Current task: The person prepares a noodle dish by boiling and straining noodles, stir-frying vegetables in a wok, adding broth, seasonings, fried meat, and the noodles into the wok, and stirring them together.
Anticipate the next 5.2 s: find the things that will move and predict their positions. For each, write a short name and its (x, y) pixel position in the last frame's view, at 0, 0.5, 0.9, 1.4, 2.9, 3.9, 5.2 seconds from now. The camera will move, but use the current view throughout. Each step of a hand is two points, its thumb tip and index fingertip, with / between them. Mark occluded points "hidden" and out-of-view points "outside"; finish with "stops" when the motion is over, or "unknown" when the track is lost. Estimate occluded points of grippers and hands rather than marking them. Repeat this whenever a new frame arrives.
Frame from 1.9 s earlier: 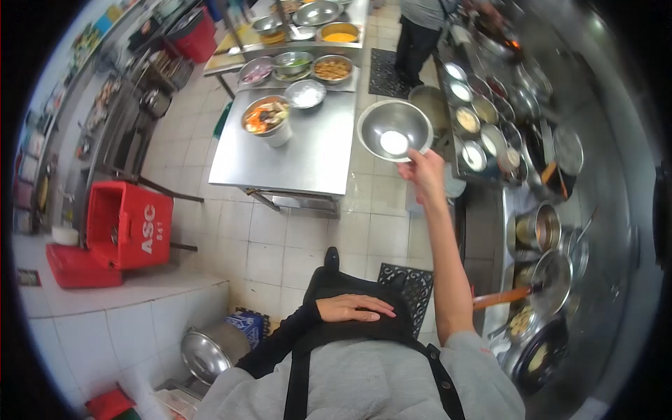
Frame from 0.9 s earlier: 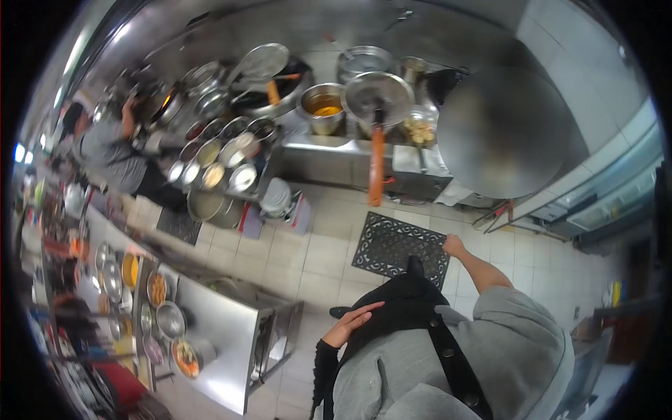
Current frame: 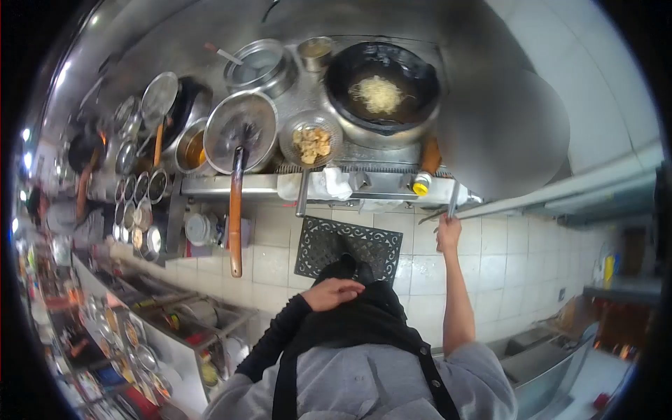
long steel ladle with wooden grip: (455, 194) (387, 111) (388, 107) (411, 98) (405, 107) (412, 96) (421, 99)
perforated steel skimmer: (312, 141) (312, 141) (312, 141) (312, 141) (210, 86) (309, 137) (309, 139)
white cloth: (335, 184) (335, 184) (335, 184) (335, 184) (335, 184) (335, 184) (368, 139)
fried meat pieces: (312, 144) (312, 144) (312, 144) (313, 146) (246, 132) stops
left hand: (355, 295)/(363, 288) (326, 205)/(333, 196) (319, 213)/(322, 202) (311, 179)/(310, 188) (240, 171)/(225, 163) (308, 191)/(305, 191) (363, 124)/(370, 129)
right hand: (442, 214)/(443, 219) (404, 144)/(404, 126) (403, 140)/(402, 128) (417, 128)/(414, 121) (415, 137)/(412, 130) (414, 126)/(413, 121) (428, 131)/(426, 130)

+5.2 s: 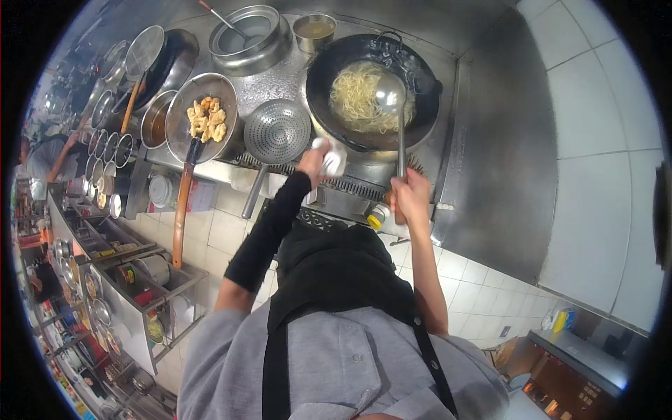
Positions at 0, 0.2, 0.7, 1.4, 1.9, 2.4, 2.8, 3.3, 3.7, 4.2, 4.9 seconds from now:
long steel ladle with wooden grip: (401, 136) (408, 111) (428, 112) (407, 65) (397, 62) (360, 52) (322, 42) (261, 39) (241, 43) (314, 17) (208, 56)
black wok: (373, 91) (372, 94) (371, 94) (366, 105) (357, 114) (348, 116) (346, 108) (336, 94) (326, 92) (353, 104) (365, 87)
white cloth: (331, 159) (359, 151) (367, 148) (350, 173) (342, 190) (330, 190) (325, 188) (326, 193) (320, 195) (347, 167) (282, 179)
yellow noodles: (363, 97) (363, 97) (368, 100) (352, 113) (323, 124) (303, 126) (286, 132) (262, 140) stops
left hand: (328, 142)/(335, 148) (354, 127)/(363, 139) (360, 141)/(364, 146) (345, 164)/(347, 163) (335, 178)/(339, 180) (322, 179)/(327, 182) (317, 175)/(323, 181) (321, 178)/(338, 184) (318, 179)/(332, 184) (338, 154)/(344, 160) (298, 183)/(283, 180)
right hand: (395, 179)/(393, 175) (403, 170)/(406, 168) (430, 172)/(431, 172) (448, 93)/(447, 94) (439, 84)/(445, 89) (415, 68)/(422, 70) (389, 42)/(396, 42) (303, 12)/(309, 4) (297, 13)/(304, 13) (364, 25)/(373, 24) (227, 82)/(230, 85)

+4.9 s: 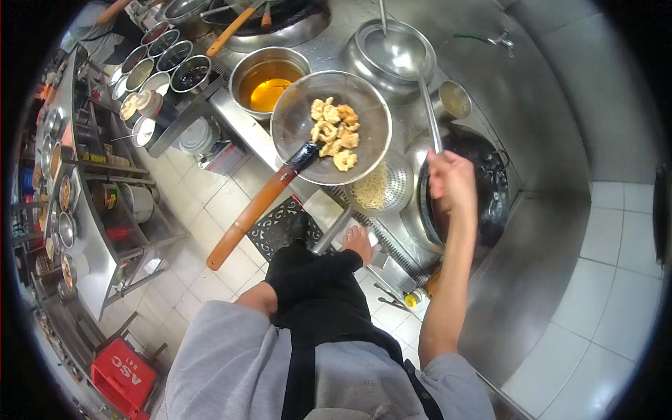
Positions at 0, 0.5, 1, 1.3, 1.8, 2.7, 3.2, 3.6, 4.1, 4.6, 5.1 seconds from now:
steel vegetable bowl: (68, 270) (68, 270) (68, 270) (68, 270) (68, 270) (68, 270) (68, 270) (68, 270) (64, 262) (55, 263) (50, 262)
long steel ladle with wooden grip: (426, 103) (292, 98) (284, 104) (333, 115) (488, 245) hidden hidden hidden hidden hidden hidden
handful of chopped red onion: hidden hidden hidden hidden hidden hidden hidden hidden (80, 227) (67, 217) (80, 174)
mixed sliced vegetables: (67, 270) (67, 270) (67, 270) (67, 270) (67, 270) (67, 270) (67, 270) (67, 270) (64, 262) (55, 263) (52, 262)
left hand: (380, 248)/(363, 234) (369, 248)/(357, 225) (337, 290)/(339, 253) (334, 299)/(333, 261) (357, 335)/(364, 300) (301, 317)/(302, 298) (126, 284)/(130, 281) (94, 279)/(97, 276) (87, 277)/(89, 280) (80, 279)/(81, 283) (69, 281)/(70, 284)
right hand: (428, 155)/(427, 159) (308, 163)/(311, 162) (294, 156)/(296, 159) (362, 183)/(344, 174) (469, 294)/(474, 286) (380, 295)/(387, 290) (175, 233)/(177, 231) (77, 218)/(77, 217) (67, 231)/(66, 232) (51, 225)/(52, 226) (49, 197)/(50, 195)

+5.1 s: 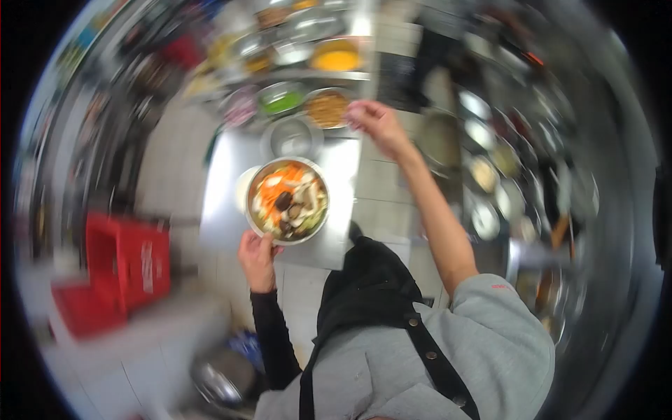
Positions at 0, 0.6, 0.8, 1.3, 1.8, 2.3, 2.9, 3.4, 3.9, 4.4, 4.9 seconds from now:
steel vegetable bowl: (288, 201) (357, 331) (410, 364) outside outside (329, 339) (289, 193) (335, 166) (385, 234) outside outside
long steel ladle with wooden grip: hidden hidden hidden outside outside (519, 358) (492, 119) (501, 121) (569, 233) outside outside
handful of chopped red onion: (355, 114) (518, 411) (504, 409) stops
mixed sliced vegetables: (288, 202) (364, 340) (416, 372) outside outside (329, 339) (291, 195) (333, 171) (391, 240) outside outside
left hand: (267, 232)/(263, 235) (291, 324)/(286, 313) (339, 379)/(331, 373) outside outside (283, 336)/(274, 336) (256, 224)/(247, 224) (300, 193)/(291, 193) (343, 259)/(334, 259) outside outside
right hand: (354, 114)/(349, 109) outside outside outside outside (470, 394)/(478, 382) (486, 144)/(484, 149) (499, 141)/(498, 142) (562, 265)/(557, 252) outside outside

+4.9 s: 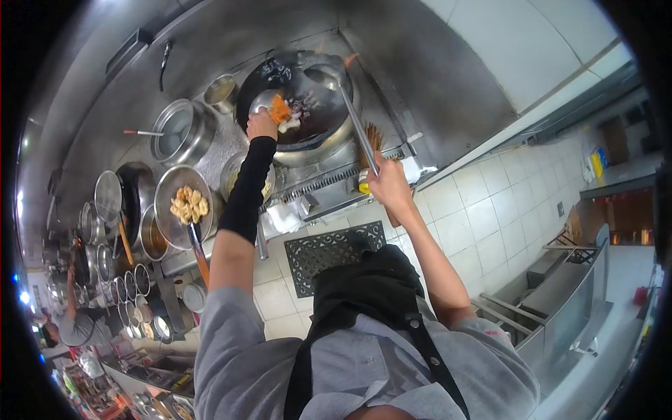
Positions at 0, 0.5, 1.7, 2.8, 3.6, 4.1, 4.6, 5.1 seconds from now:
steel vegetable bowl: (268, 108) (247, 98) outside outside stops
long steel ladle with wooden grip: (354, 121) (347, 113) (178, 379) (159, 336) (166, 364) (212, 382) (299, 363) (304, 226)
mixed sliced vegetables: (281, 113) (296, 102) stops
left hand: (267, 116)/(261, 114) (254, 111)/(246, 112) outside outside outside (220, 407)/(215, 402) (268, 379)/(274, 378) (270, 309)/(277, 307)
right hand: (374, 175)/(376, 163) (370, 158)/(373, 145) (196, 383)/(195, 380) (164, 339)/(165, 339) (172, 366)/(173, 366) (228, 392)/(228, 389) (314, 380)/(311, 373) (327, 249)/(320, 246)

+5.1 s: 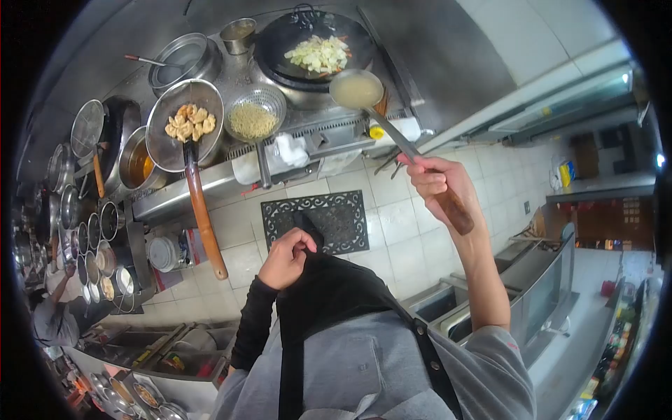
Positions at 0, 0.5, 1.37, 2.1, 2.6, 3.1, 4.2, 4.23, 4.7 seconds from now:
long steel ladle with wooden grip: (392, 131) (375, 63) (344, 55) (73, 230) (78, 241) (66, 241) (302, 42) (300, 40) (90, 169)
left hand: (297, 253)/(309, 248) (308, 195)/(319, 188) (292, 240)/(294, 222) (200, 278)/(200, 264) (142, 292)/(136, 282) (123, 304)/(121, 289) (150, 236)/(151, 211) (149, 237)/(150, 212) (132, 268)/(128, 250)
right hand: (420, 156)/(405, 156) (389, 95)/(388, 86) (351, 75)/(357, 78) (92, 233)/(93, 231) (87, 239)/(89, 237) (75, 242)/(76, 241) (298, 76)/(304, 74) (296, 74)/(300, 72) (109, 187)/(109, 182)

